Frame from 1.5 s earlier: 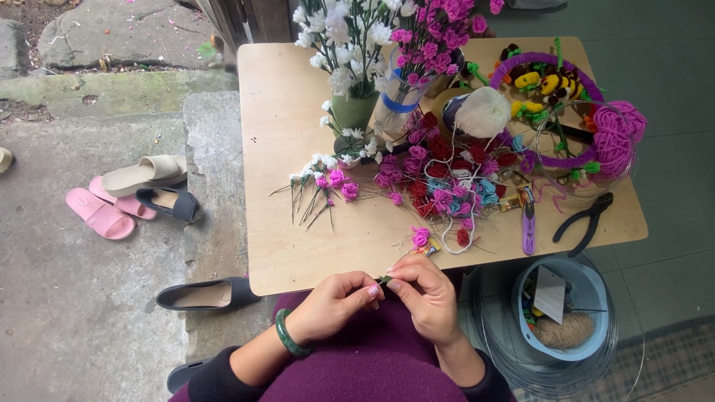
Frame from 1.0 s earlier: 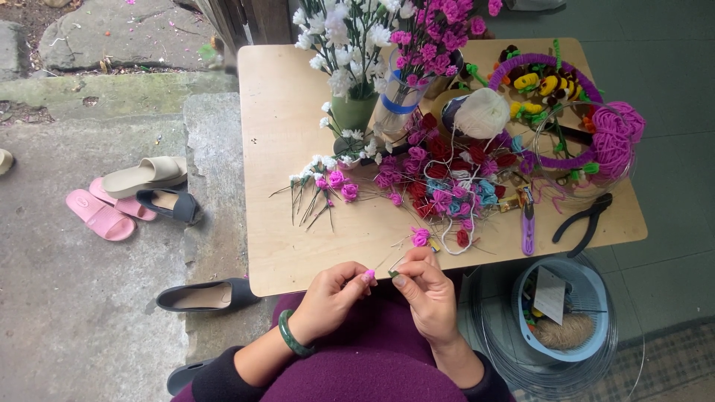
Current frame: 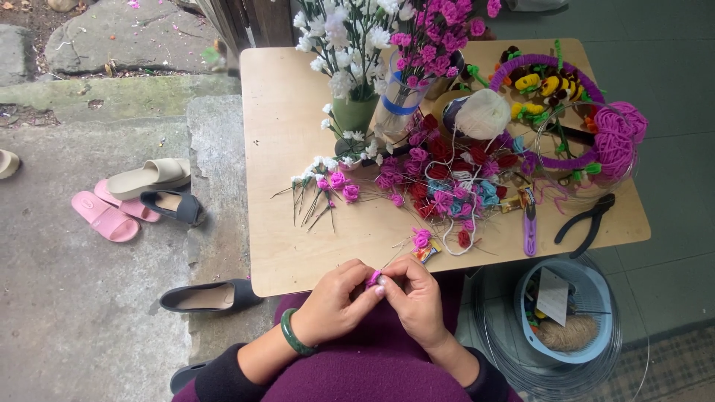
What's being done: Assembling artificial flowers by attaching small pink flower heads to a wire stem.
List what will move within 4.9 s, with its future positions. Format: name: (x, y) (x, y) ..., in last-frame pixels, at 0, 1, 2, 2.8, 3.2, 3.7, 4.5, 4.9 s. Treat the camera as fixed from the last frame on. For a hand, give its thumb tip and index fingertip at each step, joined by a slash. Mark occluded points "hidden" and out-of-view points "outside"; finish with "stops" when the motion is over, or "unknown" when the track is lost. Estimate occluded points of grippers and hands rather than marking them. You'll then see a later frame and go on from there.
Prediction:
left hand: (377, 287)/(377, 286) (374, 287)/(379, 276) (370, 286)/(374, 282) (370, 284)/(374, 279) (376, 288)/(382, 265) (376, 279)/(380, 270) stops

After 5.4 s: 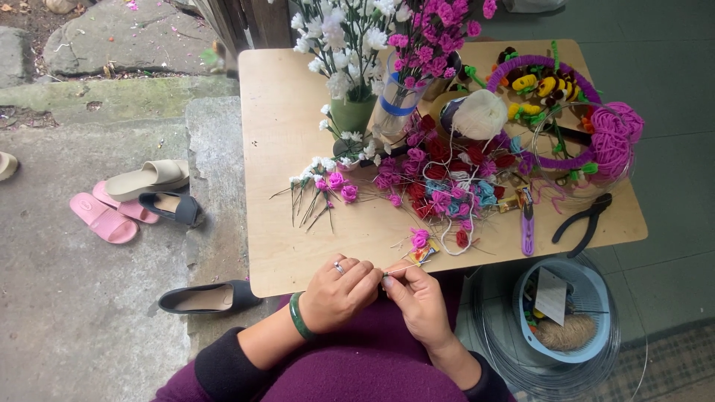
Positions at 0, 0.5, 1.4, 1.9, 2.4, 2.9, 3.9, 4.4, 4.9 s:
small pink flower bud on wire stem: (383, 275) (383, 276) (384, 280) (376, 292) (381, 283) (376, 291) stops
green floral tape strip: (385, 275) (385, 277) (380, 286) (378, 292) (378, 291) (379, 291) (373, 293) (375, 292) hidden
left hand: (377, 277)/(381, 268) (375, 285)/(378, 276) (375, 286)/(379, 279) (367, 295)/(371, 298) (372, 286)/(373, 282) (365, 297)/(368, 300) (359, 301)/(362, 299) (373, 321)/(367, 283) (364, 294)/(366, 288)
right hand: (387, 284)/(382, 279) (386, 283)/(390, 281) (385, 286)/(388, 284) (381, 296)/(376, 287) (384, 289)/(383, 286) (381, 297)/(381, 277) (376, 298)/(373, 294) (379, 298)/(375, 294) (377, 295)/(371, 282)

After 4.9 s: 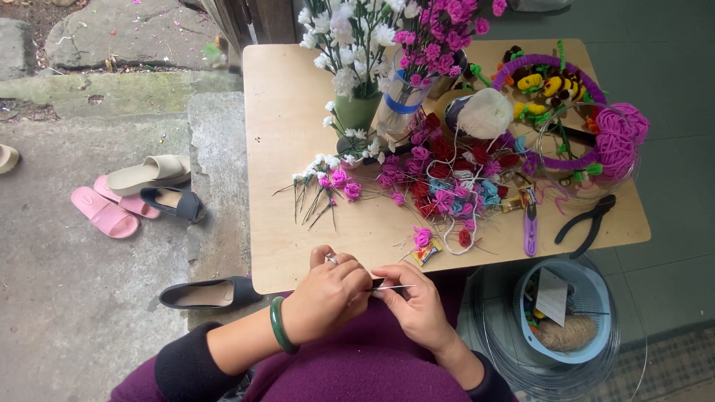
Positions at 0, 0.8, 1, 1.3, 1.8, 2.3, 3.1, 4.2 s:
small pink flower bud on wire stem: (373, 289) (373, 290) (375, 290) (374, 290) (370, 287) (361, 282) (363, 277) (375, 279)
left hand: (365, 292)/(368, 286) (377, 299)/(372, 284) (367, 291)/(368, 287) (361, 300)/(364, 296) (370, 296)/(366, 279) (345, 289)/(344, 286) (351, 288)/(353, 282) (355, 279)/(361, 267)

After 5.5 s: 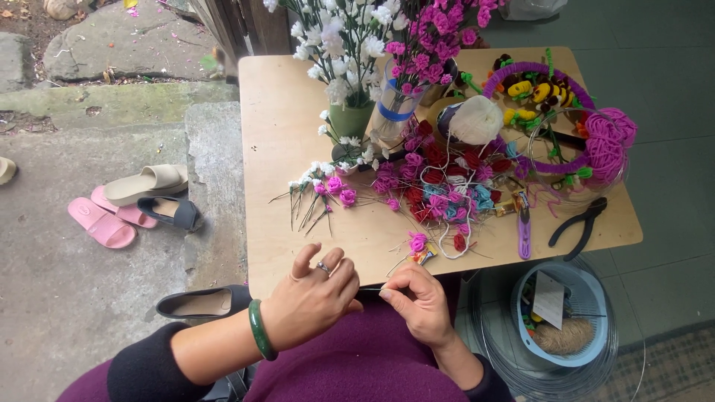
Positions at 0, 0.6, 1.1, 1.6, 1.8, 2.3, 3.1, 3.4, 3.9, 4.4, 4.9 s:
small pink flower bud on wire stem: (370, 287) (370, 287) (369, 283) (368, 290) (351, 310) (350, 273) (359, 259) (362, 257) (324, 260) (377, 256) (371, 264)
green floral tape strip: hidden hidden hidden hidden hidden hidden (395, 286) (391, 292) (423, 287) hidden hidden
purple thread snips: (524, 233) (524, 233) (524, 233) (524, 233) (524, 233) (524, 233) (524, 233) (524, 233) (524, 233) (523, 222) (407, 282)
left hand: (351, 293)/(350, 280) (347, 288)/(356, 278) (351, 286)/(360, 269) (348, 301)/(351, 289) (331, 313)/(335, 321) (348, 277)/(352, 279) (358, 244)/(363, 238) (356, 243)/(360, 238) (315, 258)/(318, 248) (369, 282)/(378, 274) (365, 287)/(363, 263)
right hand: (383, 295)/(385, 295) (381, 293)/(383, 295) (379, 288)/(384, 293) (377, 293)/(380, 296) (364, 305)/(369, 308) (387, 275)/(376, 274) (371, 287)/(373, 271) (367, 289)/(369, 289) (474, 337)/(438, 301) (523, 235)/(534, 216) (407, 265)/(390, 243)

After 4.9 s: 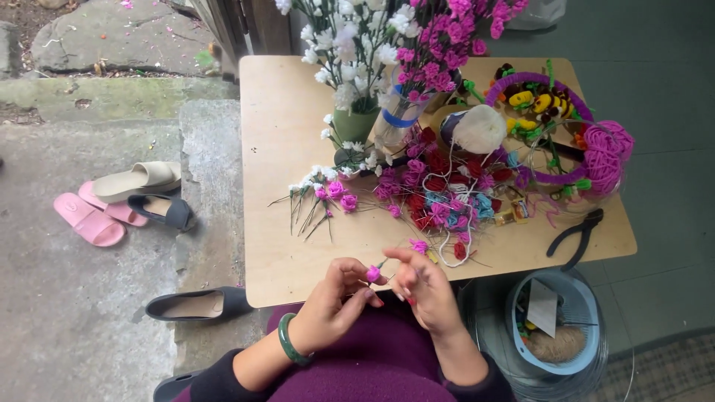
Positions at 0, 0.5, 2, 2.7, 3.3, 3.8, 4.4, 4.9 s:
small pink flower bud on wire stem: (373, 274) (362, 285) (343, 263) (341, 259) (339, 255) (345, 246) (327, 246) (350, 266)
purple thread snips: (409, 293) (398, 250) (367, 279) (386, 276) (402, 272) (372, 268) (376, 265) (375, 280)
left hand: (367, 296)/(366, 272) (350, 308)/(375, 274) (337, 281)/(354, 264) (342, 288)/(367, 273) (342, 266)/(349, 232) (314, 253)/(315, 212) (329, 257)/(333, 245) (351, 278)/(357, 269)
right hand: (409, 275)/(392, 252) (373, 246)/(368, 256) (364, 291)/(362, 276) (363, 287)/(362, 275) (370, 292)/(367, 261) (359, 272)/(361, 277) (350, 258)/(341, 241) (345, 279)/(343, 279)

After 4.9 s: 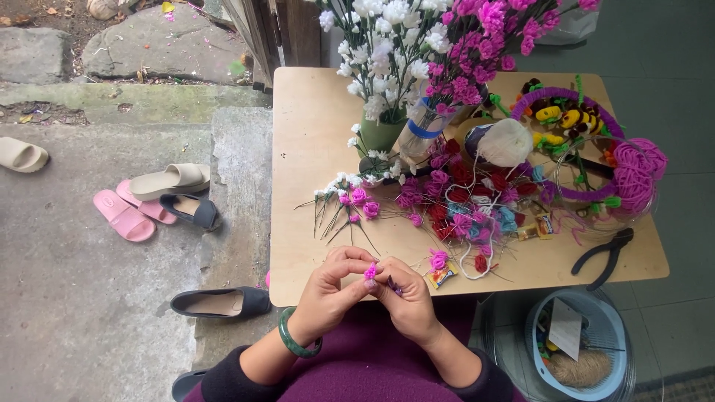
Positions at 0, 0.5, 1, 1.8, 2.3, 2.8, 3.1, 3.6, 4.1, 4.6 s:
small pink flower bud on wire stem: (371, 272) (352, 266) (343, 277) (252, 295) (195, 261) (303, 260) (322, 279) (352, 215) (366, 216) (366, 216)
purple thread snips: (395, 288) (387, 276) (371, 283) (284, 288) (315, 295) (345, 301) (358, 308) (374, 242) (552, 336) (559, 265)
left hand: (371, 285)/(377, 277) (353, 276)/(358, 270) (342, 285)/(347, 280) (259, 303)/(263, 301) (205, 273)/(188, 240) (310, 276)/(292, 232) (304, 269)/(281, 228) (298, 272)/(286, 243) (298, 265)/(265, 244) (296, 270)/(298, 232)
right hand: (365, 286)/(363, 286) (380, 287)/(371, 261) (362, 292)/(362, 283) (278, 294)/(278, 291) (262, 322)/(246, 309) (320, 302)/(323, 299) (345, 306)/(352, 309) (370, 243)/(381, 245) (524, 318)/(536, 306) (550, 272)/(563, 262)

